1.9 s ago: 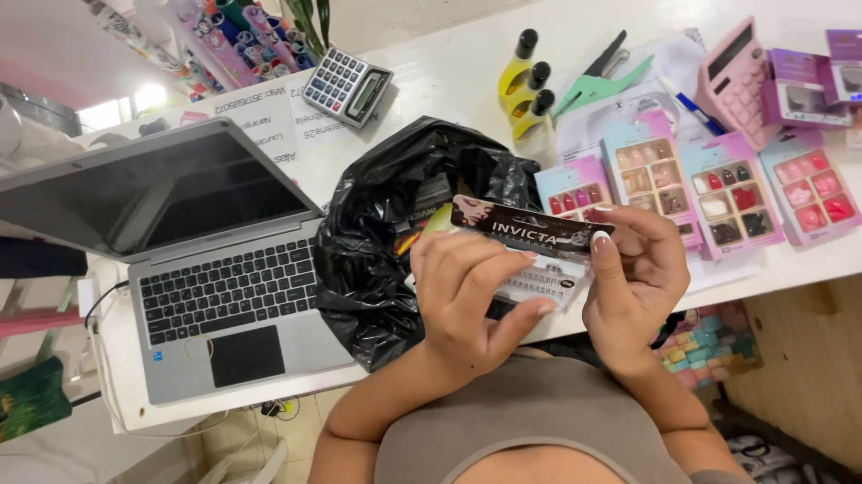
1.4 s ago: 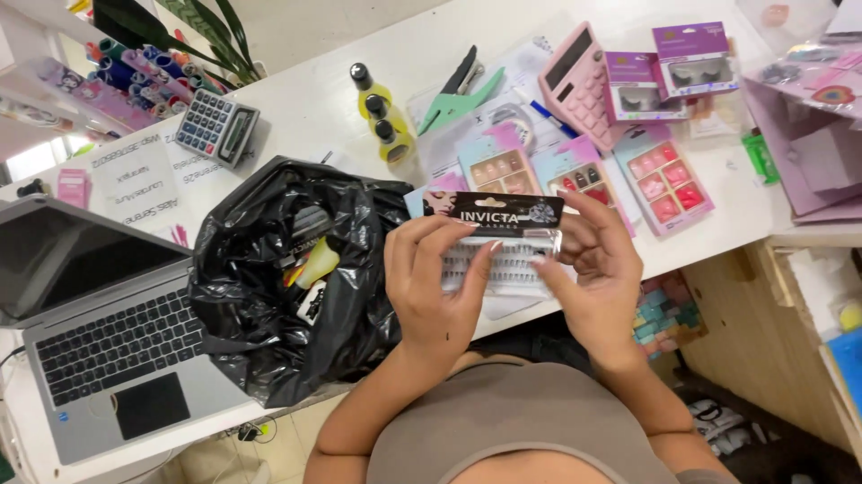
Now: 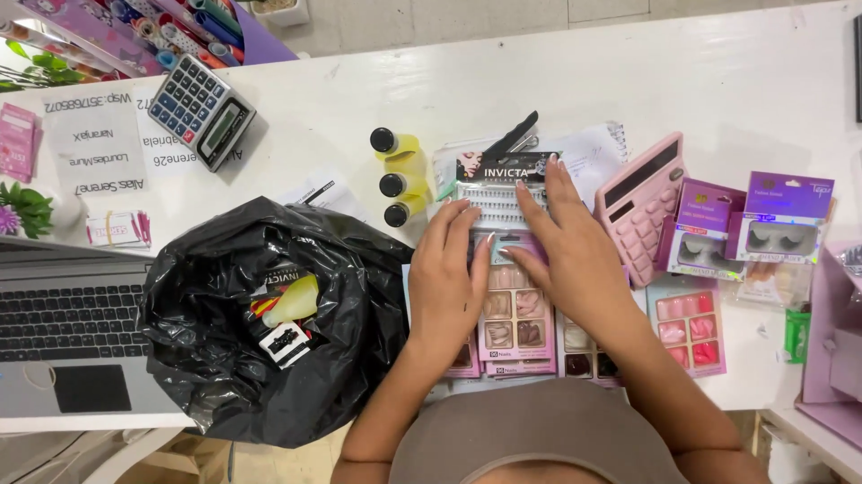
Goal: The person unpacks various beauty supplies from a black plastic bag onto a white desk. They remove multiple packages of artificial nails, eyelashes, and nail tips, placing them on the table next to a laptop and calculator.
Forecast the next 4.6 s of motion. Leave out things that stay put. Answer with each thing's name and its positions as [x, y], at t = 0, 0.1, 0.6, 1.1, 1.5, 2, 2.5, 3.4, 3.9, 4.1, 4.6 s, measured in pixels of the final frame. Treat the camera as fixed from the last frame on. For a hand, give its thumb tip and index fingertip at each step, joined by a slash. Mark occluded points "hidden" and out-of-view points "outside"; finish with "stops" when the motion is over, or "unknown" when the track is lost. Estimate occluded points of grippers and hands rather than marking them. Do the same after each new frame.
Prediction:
Invicta eyelash pack with black header: [504, 191] [503, 194] [504, 172] stops
Invicta eyelash pack with black header: [277, 278] [277, 278] [277, 278] [277, 278] [277, 278] [277, 278] [260, 265] [198, 357] [188, 379] [154, 395] [76, 410]
yellow bottle with black cap: [292, 301] [292, 301] [292, 301] [292, 301] [292, 301] [285, 301] [286, 300] hidden hidden hidden [258, 294]
left hand: [485, 238]/[478, 210] [479, 236]/[474, 210] [507, 326]/[504, 315] [360, 433]/[350, 401] [220, 442]/[231, 425] [216, 319]/[222, 293] [219, 283]/[218, 273] outside/[122, 474] [105, 456]/[87, 463] [33, 480]/[41, 475] outside
right hand: [507, 251]/[516, 184] [511, 245]/[516, 188] [491, 315]/[487, 297] [356, 439]/[342, 445] [239, 445]/[213, 442] [217, 372]/[178, 356] [200, 312]/[178, 286] [192, 450]/[231, 361] [208, 423]/[190, 397] [174, 418]/[154, 392] [84, 410]/[56, 388]

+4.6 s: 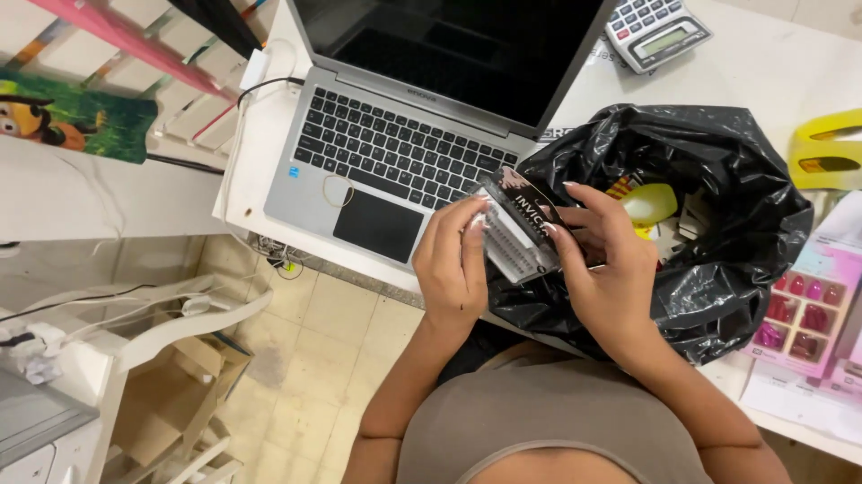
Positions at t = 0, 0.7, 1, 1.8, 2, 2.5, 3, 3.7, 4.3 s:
Invicta eyelash pack with black header: [520, 226] [538, 220] [533, 226] [548, 229] [552, 232] [579, 253] [603, 268] [735, 331] outside
left hand: [470, 215]/[486, 197] [471, 212]/[503, 220] [491, 232]/[499, 248] [492, 191]/[494, 181] [500, 195]/[504, 183] [520, 201]/[529, 182] [602, 247]/[594, 205] [850, 327]/outside outside
right hand: [561, 226]/[574, 190] [586, 216]/[597, 188] [583, 216]/[594, 190] [599, 220]/[606, 194] [602, 225]/[613, 199] [642, 232]/[649, 220] [664, 262]/[676, 231] [800, 330]/[801, 323] outside

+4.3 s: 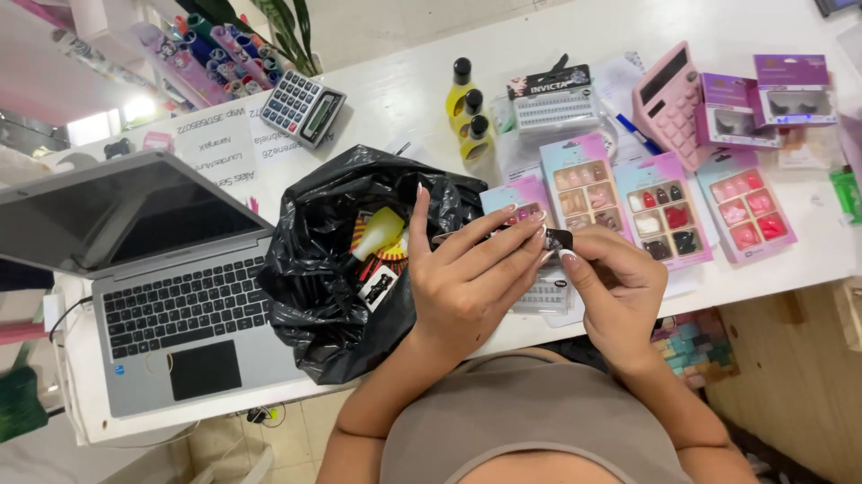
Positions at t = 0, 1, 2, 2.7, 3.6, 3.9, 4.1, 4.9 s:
Invicta eyelash pack with black header: [536, 276] [590, 241] [595, 242] [582, 238] [586, 228] [583, 226] [588, 230] [579, 228]
left hand: [538, 247]/[547, 240] [592, 201]/[606, 191] [609, 209]/[615, 199] [611, 219]/[614, 214] [622, 215]/[609, 219] [614, 216]/[603, 219] [605, 219]/[596, 214] [612, 223]/[608, 217]
right hand: [563, 248]/[555, 242] [612, 218]/[602, 214] [622, 211]/[610, 210] [628, 225]/[614, 214] [633, 228]/[623, 214] [625, 235]/[617, 223] stops

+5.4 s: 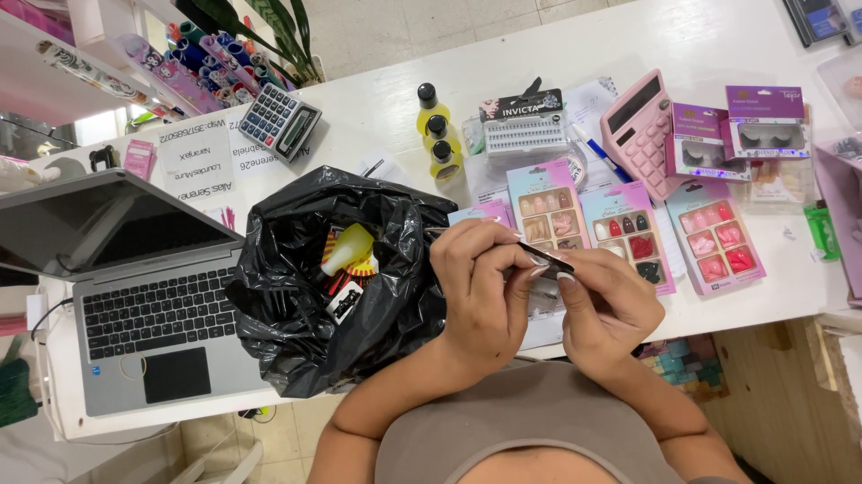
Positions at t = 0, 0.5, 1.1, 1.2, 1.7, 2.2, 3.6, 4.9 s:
Invicta eyelash pack with black header: [525, 269] [536, 268] [525, 264] [526, 263] [540, 274] [547, 263] [530, 129] [534, 140]
left hand: [534, 264]/[527, 263] [533, 263]/[527, 262] [544, 259]/[528, 259] [544, 262]/[531, 262] [535, 273]/[538, 272] [512, 271]/[513, 261] [519, 148]/[525, 124] [742, 317]/[745, 311]
right hand: [566, 269]/[560, 264] [576, 252]/[568, 245] [552, 280]/[547, 248] [554, 269]/[545, 250] [581, 259]/[570, 251] [600, 231]/[600, 220] [532, 165]/[537, 108] [730, 316]/[756, 287]

